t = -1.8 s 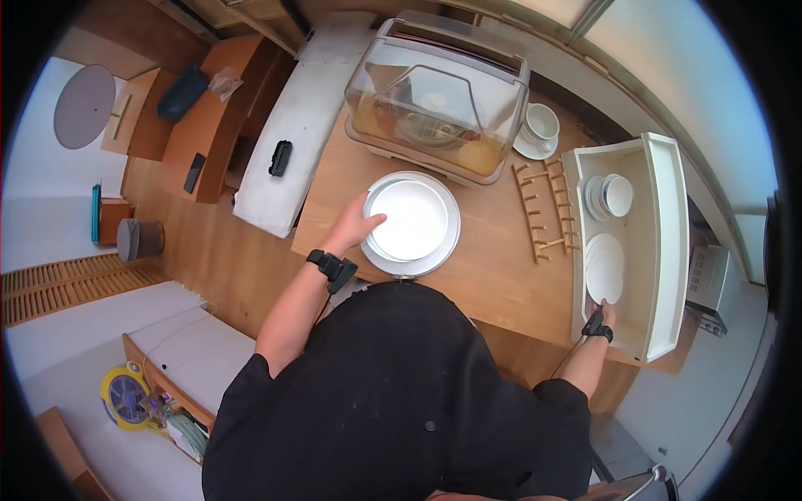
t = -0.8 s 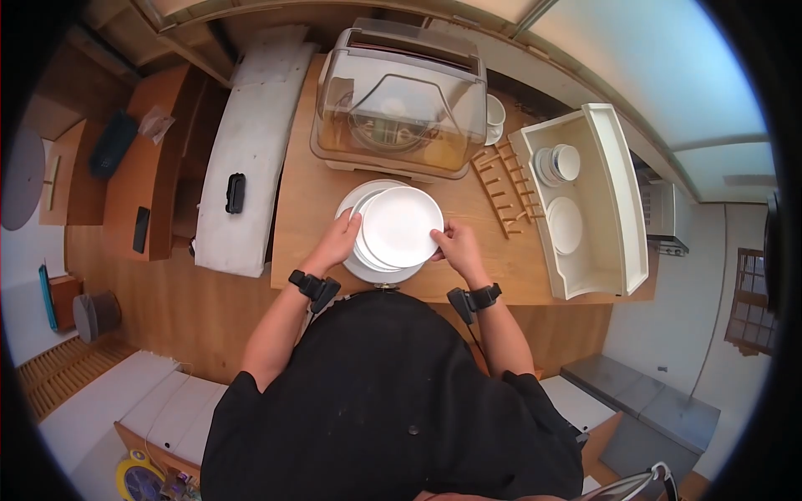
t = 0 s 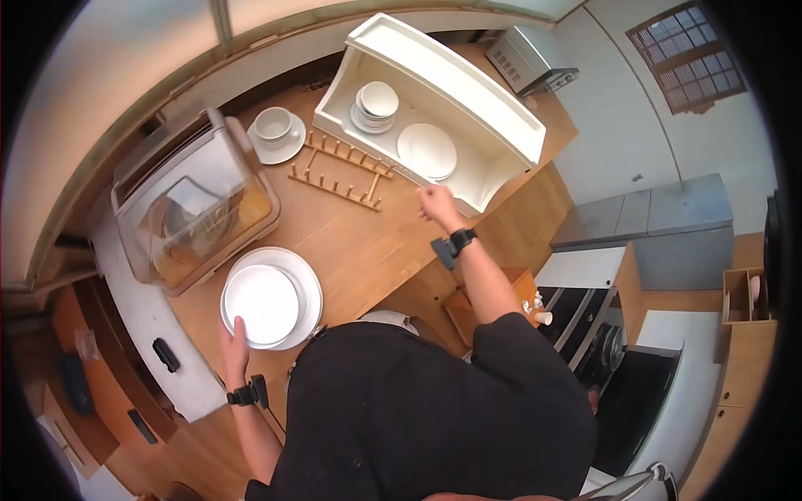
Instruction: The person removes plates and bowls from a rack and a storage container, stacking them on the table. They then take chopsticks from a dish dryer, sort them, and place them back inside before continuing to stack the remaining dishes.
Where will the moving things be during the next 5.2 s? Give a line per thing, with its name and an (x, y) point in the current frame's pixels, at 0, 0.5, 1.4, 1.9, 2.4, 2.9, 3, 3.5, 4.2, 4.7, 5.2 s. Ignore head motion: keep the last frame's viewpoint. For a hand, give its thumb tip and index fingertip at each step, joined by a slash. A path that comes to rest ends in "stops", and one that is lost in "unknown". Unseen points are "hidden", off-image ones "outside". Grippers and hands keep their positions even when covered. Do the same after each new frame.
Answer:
white deep plate: (426, 150) (426, 150) (427, 150) (442, 151) (316, 260) (265, 296) (264, 295) (253, 307) stops
white wide-rimmed plate: hidden hidden hidden (424, 153) (424, 153) (424, 153) (424, 153) (424, 153) (427, 154) (447, 163) (293, 291)
left hand: (237, 318)/(232, 308) (236, 320)/(228, 316) (241, 321)/(233, 319) (240, 320)/(230, 313) (222, 319)/(232, 313) (236, 319)/(226, 307) (237, 318)/(227, 307) (237, 318)/(230, 306) (233, 322)/(230, 320) (226, 316)/(227, 315) (208, 319)/(228, 309)
right hand: (418, 188)/(419, 203) (440, 163)/(450, 174) (439, 164)/(451, 171) (458, 161)/(457, 164) (344, 265)/(338, 257) (284, 303)/(294, 300) (284, 299)/(300, 291) (418, 190)/(419, 205) (442, 162)/(443, 171) (471, 174)/(471, 180) (328, 278)/(323, 277)

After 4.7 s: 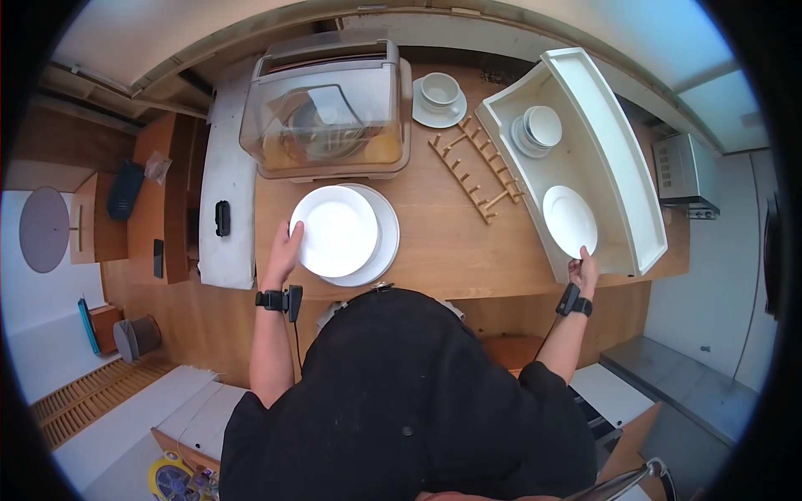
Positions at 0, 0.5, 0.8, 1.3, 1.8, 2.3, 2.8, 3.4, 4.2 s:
white wide-rimmed plate: (570, 222) (371, 241) (328, 236) (332, 234) (336, 222) stops
white bowl: (543, 125) (543, 125) (543, 125) (543, 125) (543, 125) (545, 126) (550, 128) (521, 149) (315, 239)
left hand: (300, 223)/(301, 222) (282, 215)/(304, 218) (295, 224)/(304, 217) (301, 231)/(304, 219) (300, 229)/(302, 220) (301, 231)/(299, 226) (299, 228)/(295, 225) (299, 224)/(298, 220) (286, 218)/(300, 214)
right hand: (584, 246)/(581, 250) (411, 251)/(407, 247) (364, 245)/(364, 244) (375, 238)/(385, 251) (538, 165)/(533, 177) (548, 140)/(544, 144) (555, 142)/(550, 150) (523, 163)/(518, 165) (338, 233)/(352, 230)

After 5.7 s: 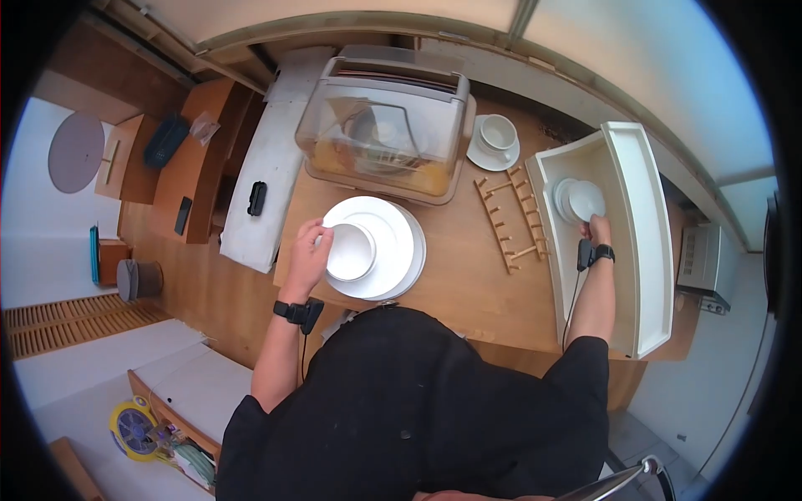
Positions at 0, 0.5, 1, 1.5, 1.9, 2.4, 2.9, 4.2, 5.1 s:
pale bluish-white bowl: (585, 200) (519, 219) (346, 257) (344, 255) (344, 255) (344, 255) (344, 255) hidden hidden
white rice bowl: hidden (585, 200) (585, 200) (585, 200) (585, 200) (586, 196) (582, 212) (335, 256) (334, 254)
left hand: (331, 232)/(331, 232) (334, 233)/(330, 236) (319, 223)/(333, 228) (333, 240)/(339, 227) (330, 233)/(338, 225) (325, 236)/(334, 233) (318, 230)/(327, 222) (326, 243)/(337, 223) (330, 258)/(334, 232)
right hand: (592, 217)/(584, 218) (532, 235)/(525, 252) (375, 257)/(387, 273) (387, 252)/(395, 276) (574, 232)/(561, 247) (587, 212)/(579, 224) (585, 229)/(575, 244) (482, 269)/(476, 290) (595, 211)/(583, 221)

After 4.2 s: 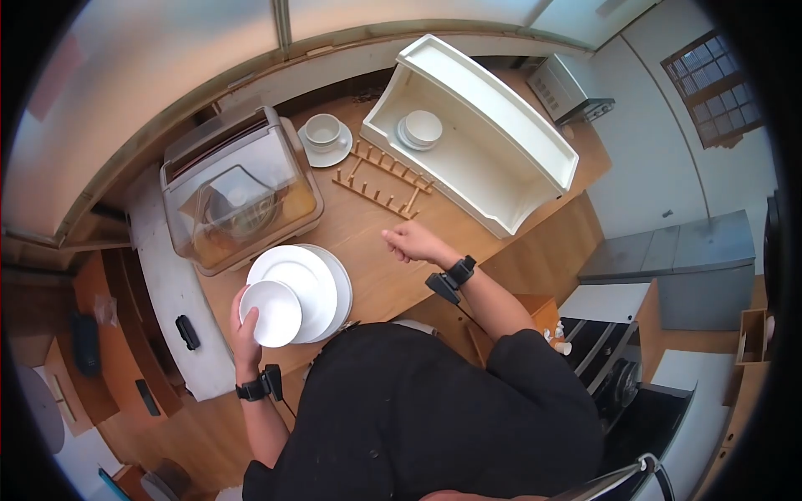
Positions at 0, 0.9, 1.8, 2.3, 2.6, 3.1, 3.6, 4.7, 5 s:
white bowl with red floral pattern: (424, 127) (424, 120) (365, 190) (260, 313) stops
stack of white and teal saucers: (409, 139) (409, 139) (409, 139) (409, 139) (409, 139) (409, 139) (415, 133) (403, 187) (341, 249)
left hand: (255, 310)/(252, 289) (267, 318)/(256, 299) (232, 305)/(253, 291) (223, 318)/(256, 298) (238, 314)/(258, 297) (232, 313)/(251, 300) stops
right hand: (383, 232)/(393, 251) (438, 124)/(435, 140) (389, 189)/(395, 207) (284, 287)/(305, 289) (289, 282)/(316, 288) (434, 146)/(433, 161) (419, 137)/(421, 146) (420, 187)/(418, 184) (358, 243)/(354, 238)

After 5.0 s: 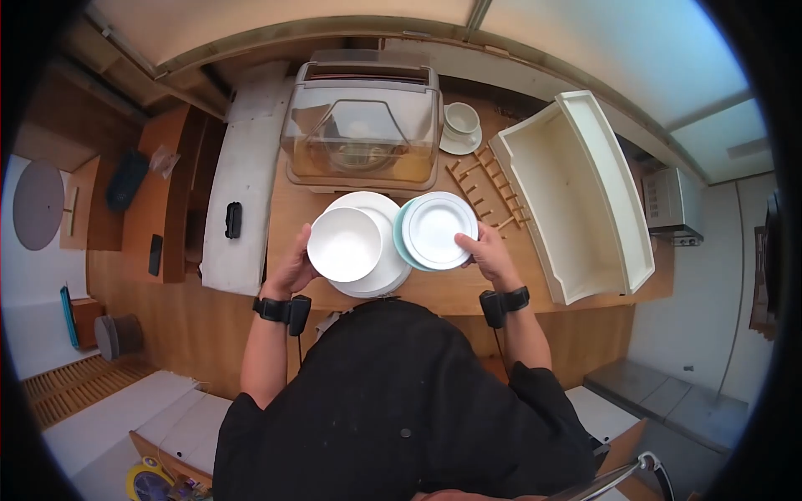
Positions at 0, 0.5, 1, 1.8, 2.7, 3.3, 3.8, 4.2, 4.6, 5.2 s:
white bowl with red floral pattern: (343, 244) (344, 246) (352, 247) (339, 261) (332, 265) (327, 265) stops
stack of white and teal saucers: (437, 230) (413, 232) (404, 233) (405, 233) (401, 229) (400, 228) (465, 252) (465, 267) stops
left hand: (305, 222)/(337, 223) (312, 233)/(336, 216) (325, 252)/(339, 219) (333, 260)/(348, 234) (328, 263)/(341, 233) (324, 263)/(334, 239) (321, 261)/(329, 238) (320, 258)/(328, 238) (316, 256)/(327, 240) (314, 257)/(327, 229)
right hand: (458, 234)/(453, 228) (431, 234)/(431, 230) (417, 237)/(423, 233) (422, 238)/(431, 229) (418, 235)/(428, 224) (417, 234)/(414, 227) (477, 260)/(474, 256) (475, 275)/(474, 272) (461, 256)/(468, 253) (353, 252)/(360, 232)

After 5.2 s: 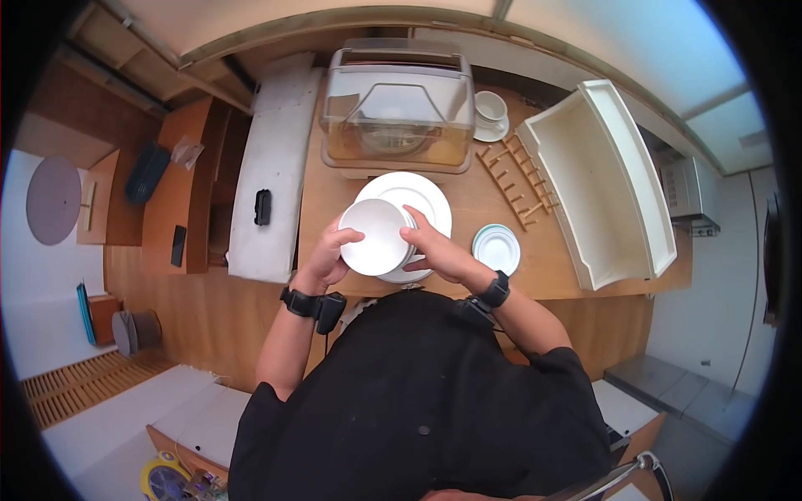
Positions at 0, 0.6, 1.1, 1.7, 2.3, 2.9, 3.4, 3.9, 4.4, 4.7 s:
white deep plate: hidden hidden hidden hidden hidden (400, 225) (397, 224) (398, 223) (398, 227) (435, 238)
white wide-rimmed plate: (409, 204) (409, 204) (409, 204) (409, 204) (402, 224) (521, 247) (551, 268) (548, 264) stops
white bowl with red floral pattern: (373, 237) (273, 274) (299, 260) (301, 255) stops
left hand: (360, 233)/(371, 207) (271, 271)/(282, 241) (293, 262)/(306, 241) (296, 248)/(303, 235) (285, 235)/(276, 221) (374, 232)/(361, 216) (371, 227)/(355, 225) (368, 224)/(353, 226) (360, 230)/(354, 231) (377, 228)/(373, 232)
right hand: (401, 227)/(403, 210) (290, 274)/(308, 240) (315, 265)/(317, 248) (364, 247)/(378, 230) (440, 235)/(446, 238) (555, 261)/(552, 263) (565, 290)/(563, 292) (558, 288)/(560, 295) (436, 238)/(438, 243) (468, 244)/(458, 252)

